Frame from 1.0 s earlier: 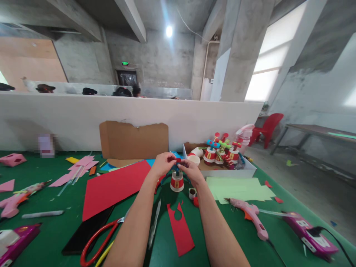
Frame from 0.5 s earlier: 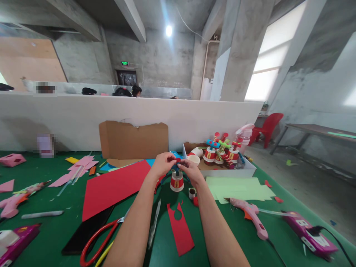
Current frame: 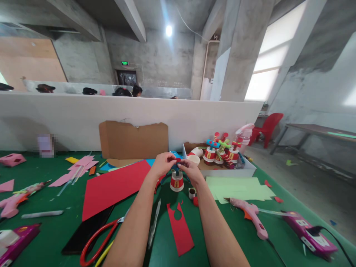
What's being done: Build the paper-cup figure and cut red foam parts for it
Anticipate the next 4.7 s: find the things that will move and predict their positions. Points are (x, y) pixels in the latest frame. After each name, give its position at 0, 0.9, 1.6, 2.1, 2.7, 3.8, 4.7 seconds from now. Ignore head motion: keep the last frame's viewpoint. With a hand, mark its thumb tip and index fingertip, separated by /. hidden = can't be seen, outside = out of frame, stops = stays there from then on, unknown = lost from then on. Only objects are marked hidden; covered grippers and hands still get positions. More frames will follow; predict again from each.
left hand: (175, 161)/(176, 162) (175, 160)/(177, 160) (172, 158)/(175, 155) (166, 155)/(171, 154) (172, 154)/(176, 152) (174, 158)/(177, 158) (173, 159)/(176, 159)
right hand: (176, 164)/(176, 162) (176, 164)/(175, 161) (180, 163)/(181, 158) (187, 158)/(187, 156) (178, 163)/(179, 158) stops

